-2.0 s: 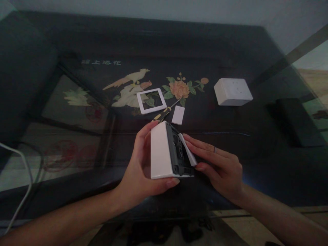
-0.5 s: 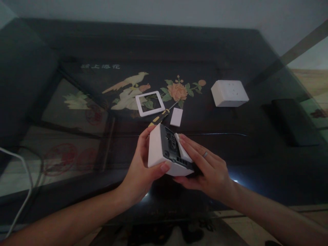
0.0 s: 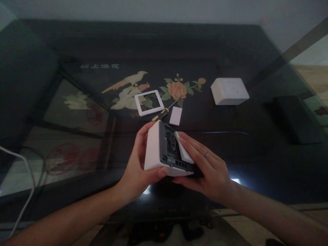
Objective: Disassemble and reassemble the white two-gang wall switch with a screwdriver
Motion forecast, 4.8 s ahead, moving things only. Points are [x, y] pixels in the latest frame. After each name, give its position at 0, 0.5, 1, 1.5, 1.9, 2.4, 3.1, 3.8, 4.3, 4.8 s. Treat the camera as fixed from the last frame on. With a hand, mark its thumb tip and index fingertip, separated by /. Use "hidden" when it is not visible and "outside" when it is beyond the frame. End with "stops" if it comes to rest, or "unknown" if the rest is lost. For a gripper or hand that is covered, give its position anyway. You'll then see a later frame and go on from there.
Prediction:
white switch box with dark mechanism: [165, 150] [168, 163] [165, 152] [164, 155] [164, 157] [165, 161] [174, 178] [173, 181] [178, 167] [176, 156]
white rocker button: [183, 148] [193, 161] [184, 150] [188, 157] [188, 154] [187, 156] [195, 168] [193, 168] [197, 164] [186, 153]
left hand: [171, 172]/[156, 125] [177, 206]/[159, 127] [174, 188]/[156, 125] [174, 193]/[160, 125] [179, 194]/[156, 127] [181, 205]/[155, 129] outside/[166, 138] [188, 241]/[165, 144] [175, 192]/[172, 140] [166, 172]/[169, 136]
right hand: [173, 180]/[179, 138] [197, 157]/[193, 129] [189, 163]/[184, 145] [192, 176]/[186, 149] [191, 174]/[185, 147] [188, 177]/[185, 141] [195, 169]/[191, 147] [192, 172]/[186, 138] [191, 163]/[187, 140] [184, 185]/[182, 134]

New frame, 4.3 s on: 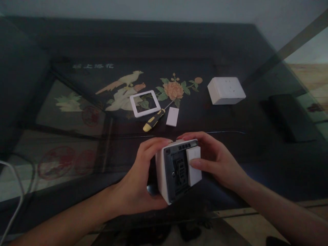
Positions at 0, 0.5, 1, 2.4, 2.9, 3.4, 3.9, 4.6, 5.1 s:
white switch box with dark mechanism: [176, 170] [174, 158] stops
white rocker button: [194, 166] [183, 154] stops
white rocker button: [173, 117] [173, 117] [173, 117] [172, 133] [192, 171] [189, 149] [184, 151] [167, 158] [168, 155]
left hand: [172, 195]/[169, 143] [164, 174]/[166, 138] [165, 177]/[168, 138] [178, 151]/[174, 113] [179, 183]/[203, 152] [176, 164]/[184, 131] [179, 166]/[184, 134] [170, 175]/[169, 144] [168, 165]/[172, 141]
right hand: [188, 165]/[184, 141] [182, 188]/[179, 135] [181, 174]/[177, 138] [195, 160]/[189, 133] [205, 169]/[189, 145] [192, 165]/[198, 147] [194, 170]/[184, 158] [182, 169]/[178, 145] [183, 167]/[176, 146]

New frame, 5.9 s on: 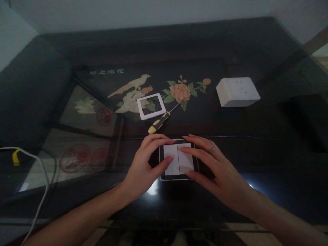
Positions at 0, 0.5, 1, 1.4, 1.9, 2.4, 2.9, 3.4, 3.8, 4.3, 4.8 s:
white square switch frame: [151, 106] [151, 106] [151, 106] [151, 106] [151, 106] [151, 106] [151, 106] [150, 106] [150, 105] [153, 106] [179, 159]
left hand: [170, 154]/[174, 144] [171, 154]/[175, 145] [172, 154]/[173, 146] [174, 154]/[176, 139] [167, 156]/[170, 142] [172, 171]/[174, 144] [155, 148]/[160, 130] [151, 121]/[144, 95] [148, 118]/[142, 98] [148, 122]/[139, 99] [168, 178]/[167, 144]
right hand: [187, 169]/[179, 151] [187, 169]/[180, 150] [186, 167]/[179, 150] [186, 167]/[180, 150] [186, 168]/[182, 147] [185, 173]/[181, 145] [185, 168]/[181, 138] [165, 110]/[159, 97] [159, 115]/[146, 96] [162, 122]/[149, 97] [189, 177]/[181, 149]

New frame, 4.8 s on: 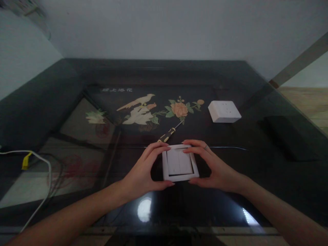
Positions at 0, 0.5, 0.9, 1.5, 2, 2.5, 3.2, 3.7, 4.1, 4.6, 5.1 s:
white square switch frame: [180, 163] [179, 162] [179, 162] [179, 162] [179, 162] [179, 160] [179, 161] [179, 161] [179, 167] [181, 176] [182, 179]
left hand: [171, 182]/[171, 150] [170, 183]/[170, 149] [171, 183]/[172, 146] [171, 180]/[171, 144] [169, 180]/[171, 145] [172, 176]/[172, 145] [172, 173]/[172, 144] [170, 173]/[172, 144] [167, 166]/[167, 139] [170, 179]/[172, 155] [170, 182]/[174, 157]
right hand: [189, 181]/[183, 154] [187, 181]/[182, 153] [186, 182]/[183, 146] [185, 179]/[181, 145] [186, 177]/[181, 145] [184, 176]/[180, 143] [187, 174]/[179, 142] [187, 178]/[180, 142] [188, 180]/[181, 146] [192, 182]/[189, 143] [191, 179]/[185, 158]

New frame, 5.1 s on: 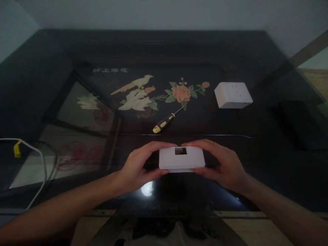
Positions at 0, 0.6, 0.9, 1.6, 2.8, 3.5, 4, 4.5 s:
white switch box with dark mechanism: [181, 158] [177, 159] [180, 150] [180, 149] [182, 151] [180, 147] [218, 133] [243, 124]
white rocker button: hidden [184, 160] [188, 148] [187, 147] [189, 149] [188, 145] [230, 132] [254, 122]
white rocker button: hidden [169, 162] [173, 147] [172, 147] [175, 150] [173, 146] [211, 132] [239, 122]
white square switch frame: [181, 170] [177, 161] [180, 148] [180, 148] [182, 151] [180, 146] [221, 132] [247, 122]
left hand: [168, 172]/[173, 146] [157, 140]/[163, 131] [170, 167]/[168, 129] [172, 166]/[168, 131] [166, 154]/[168, 132] [172, 172]/[159, 121] [201, 154]/[196, 109] [233, 137]/[230, 110]
right hand: [192, 170]/[186, 147] [189, 185]/[184, 133] [194, 169]/[189, 126] [194, 175]/[189, 124] [196, 147]/[191, 129] [187, 170]/[190, 123] [225, 155]/[234, 108] [251, 137]/[253, 109]

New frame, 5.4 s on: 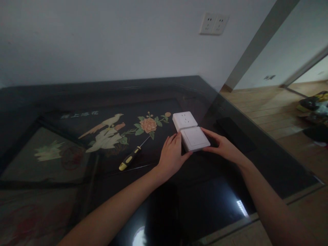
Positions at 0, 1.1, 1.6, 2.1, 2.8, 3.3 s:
yellow and black screwdriver: [135, 153] [135, 153] [134, 151] [161, 142] [173, 137] [173, 138]
left hand: [190, 152]/[183, 133] [187, 154]/[182, 134] [135, 152]/[133, 146] [163, 140]/[165, 141] [178, 137]/[175, 133] [178, 135]/[176, 135]
right hand: [202, 149]/[200, 127] [198, 144]/[199, 125] [199, 143]/[198, 126] [196, 147]/[192, 133] stops

